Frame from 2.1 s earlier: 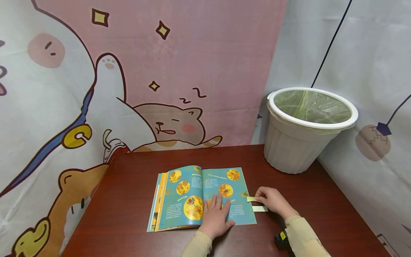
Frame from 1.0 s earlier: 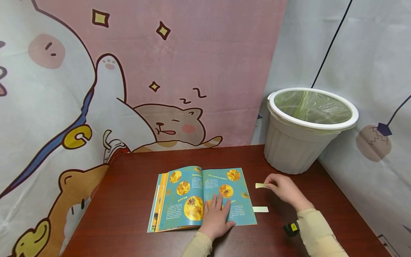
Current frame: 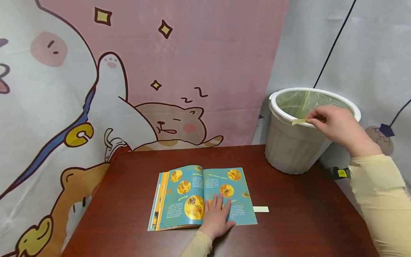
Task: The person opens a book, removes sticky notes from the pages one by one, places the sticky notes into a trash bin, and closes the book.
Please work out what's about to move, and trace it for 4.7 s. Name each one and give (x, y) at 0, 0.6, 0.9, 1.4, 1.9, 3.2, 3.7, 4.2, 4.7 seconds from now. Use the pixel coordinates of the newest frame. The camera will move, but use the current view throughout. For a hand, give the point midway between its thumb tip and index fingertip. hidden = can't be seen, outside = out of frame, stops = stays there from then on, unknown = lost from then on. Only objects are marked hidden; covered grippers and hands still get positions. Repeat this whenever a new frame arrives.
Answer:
yellow sticky note strip: (301, 121) (319, 89) (321, 98) hidden hidden hidden hidden hidden hidden
right hand: (312, 121) (331, 89) (331, 89) (322, 85) (290, 110) (251, 186) (250, 194) (255, 200) (256, 207)

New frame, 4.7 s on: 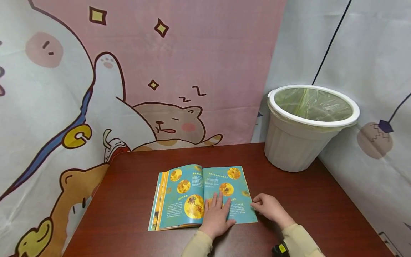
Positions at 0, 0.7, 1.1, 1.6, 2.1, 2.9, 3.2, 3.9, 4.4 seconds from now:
right hand: (255, 206) (254, 206) (254, 205) (248, 197) (244, 189) (223, 186) (206, 198) (197, 209) unknown

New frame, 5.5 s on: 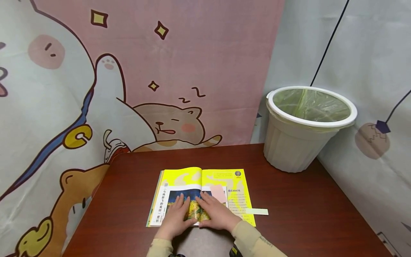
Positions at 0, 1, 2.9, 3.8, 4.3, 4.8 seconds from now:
open illustrated book: (201, 197) (214, 190) stops
pink square sticky note: (218, 193) (218, 193) (224, 181) (233, 181) (245, 175) (254, 170)
left hand: (196, 210) (211, 203) unknown
right hand: (198, 212) (217, 198) (229, 185) (237, 180) (251, 174) (261, 168)

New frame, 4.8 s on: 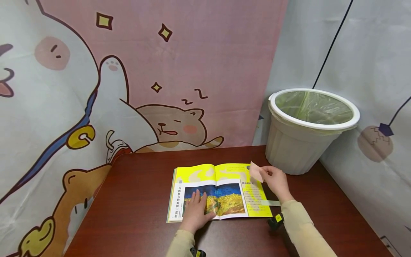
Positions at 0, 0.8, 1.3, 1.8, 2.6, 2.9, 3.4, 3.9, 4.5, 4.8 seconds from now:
pink square sticky note: (256, 172) (286, 126) (309, 90) (318, 84) (313, 118) hidden hidden hidden hidden hidden
right hand: (263, 170) (293, 123) (318, 87) (329, 79) (316, 85) (311, 89) (284, 114) (258, 160) (249, 198) (249, 204)

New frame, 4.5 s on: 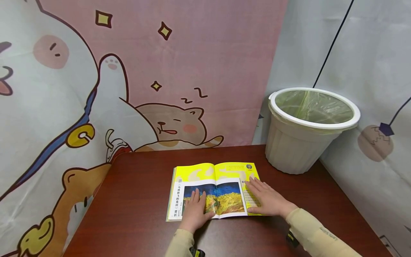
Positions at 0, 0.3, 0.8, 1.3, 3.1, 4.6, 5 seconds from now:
pale green sticky note strip: hidden hidden hidden hidden (268, 202) (271, 203) (277, 205)
left hand: (212, 204) (212, 204) (220, 198) (244, 203) unknown

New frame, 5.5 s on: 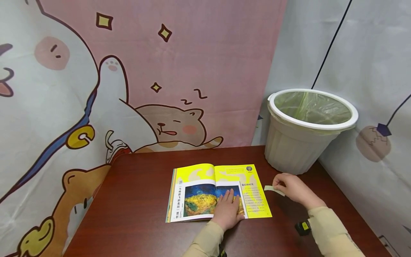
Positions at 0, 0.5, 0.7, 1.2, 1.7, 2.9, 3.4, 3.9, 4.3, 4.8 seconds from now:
pale green sticky note strip: (274, 189) (287, 152) (292, 142) (302, 116) (321, 88) hidden hidden hidden hidden hidden
right hand: (278, 189) (292, 153) (297, 142) (308, 114) (328, 87) (312, 88) (296, 99) (274, 147) (262, 176) (260, 191)

